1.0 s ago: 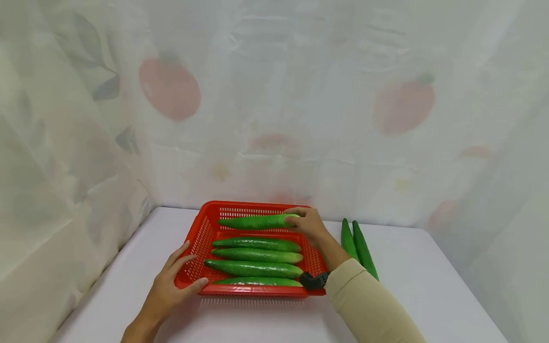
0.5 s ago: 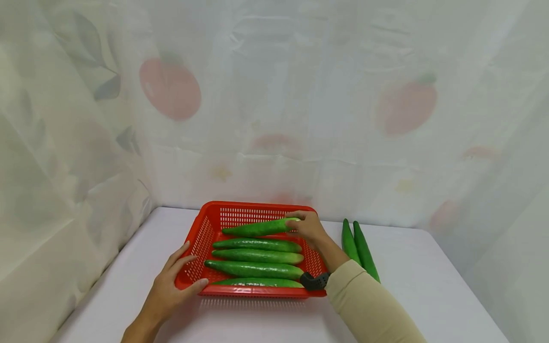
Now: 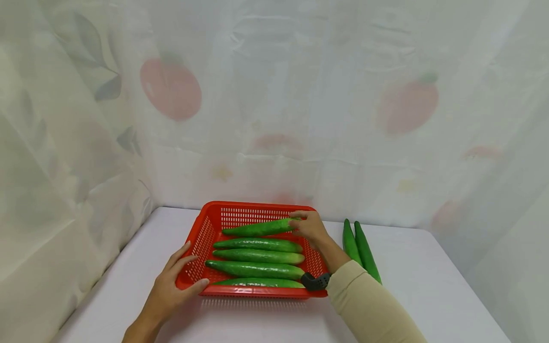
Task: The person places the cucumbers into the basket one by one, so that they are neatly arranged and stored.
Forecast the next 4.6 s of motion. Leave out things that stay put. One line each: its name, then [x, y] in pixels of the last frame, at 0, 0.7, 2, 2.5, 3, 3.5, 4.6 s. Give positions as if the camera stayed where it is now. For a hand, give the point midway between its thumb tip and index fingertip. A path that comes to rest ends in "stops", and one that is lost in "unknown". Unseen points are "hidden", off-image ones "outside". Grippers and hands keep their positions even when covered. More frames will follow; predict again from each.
right hand: [282, 219] [284, 216] [309, 213] [339, 219] [362, 233] [377, 245] [378, 271]

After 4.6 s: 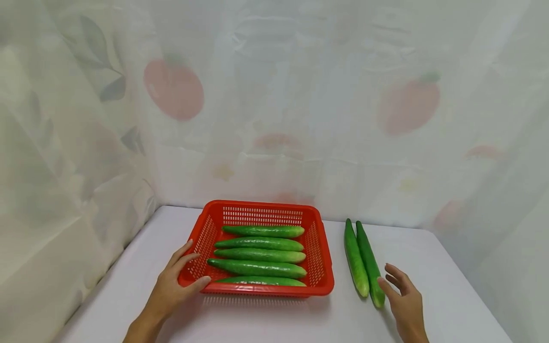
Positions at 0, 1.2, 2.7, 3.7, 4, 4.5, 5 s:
green cucumber: [370, 262] [371, 262] [381, 247] [357, 229] [342, 226] [312, 232] [286, 240]
right hand: [378, 270] [376, 287] [402, 269] [385, 249] [373, 245] [344, 243] [318, 246]

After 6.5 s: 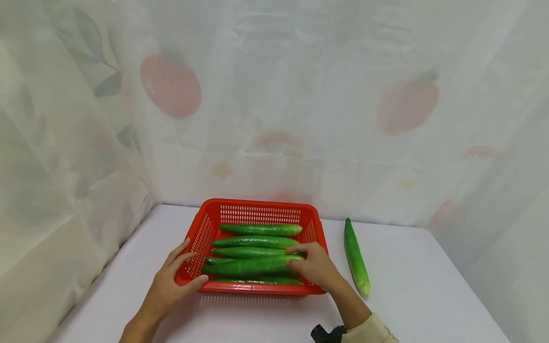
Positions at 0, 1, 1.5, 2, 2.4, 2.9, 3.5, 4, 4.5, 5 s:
right hand: [279, 259] [283, 251] [303, 245] [331, 238] [356, 238] [375, 242] [370, 255] [365, 262] [356, 269] [354, 273]

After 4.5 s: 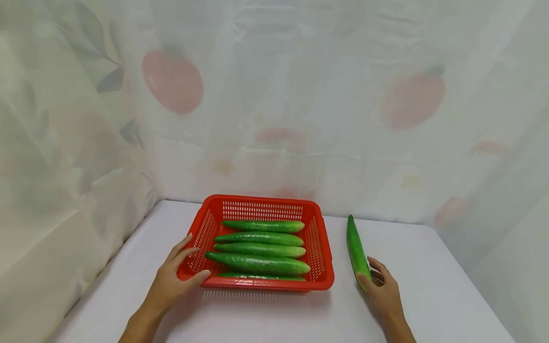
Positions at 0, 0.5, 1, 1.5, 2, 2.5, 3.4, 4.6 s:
green cucumber: [357, 252] [357, 253] [358, 254] [362, 253] [362, 249] [364, 243] [353, 228] [303, 219]
right hand: [358, 266] [356, 270] [364, 271] [373, 270] [374, 267] [379, 262] [375, 249] [328, 231]

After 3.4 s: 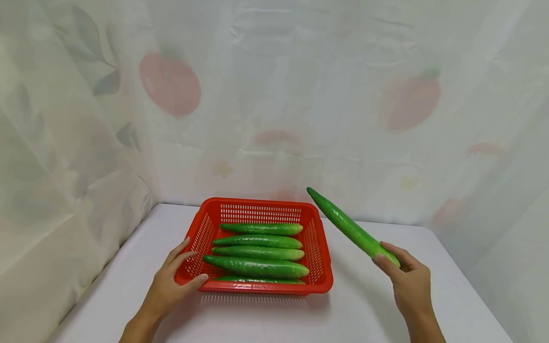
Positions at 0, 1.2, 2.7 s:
green cucumber: [352, 230] [301, 221] [263, 233]
right hand: [374, 250] [326, 233] [284, 232]

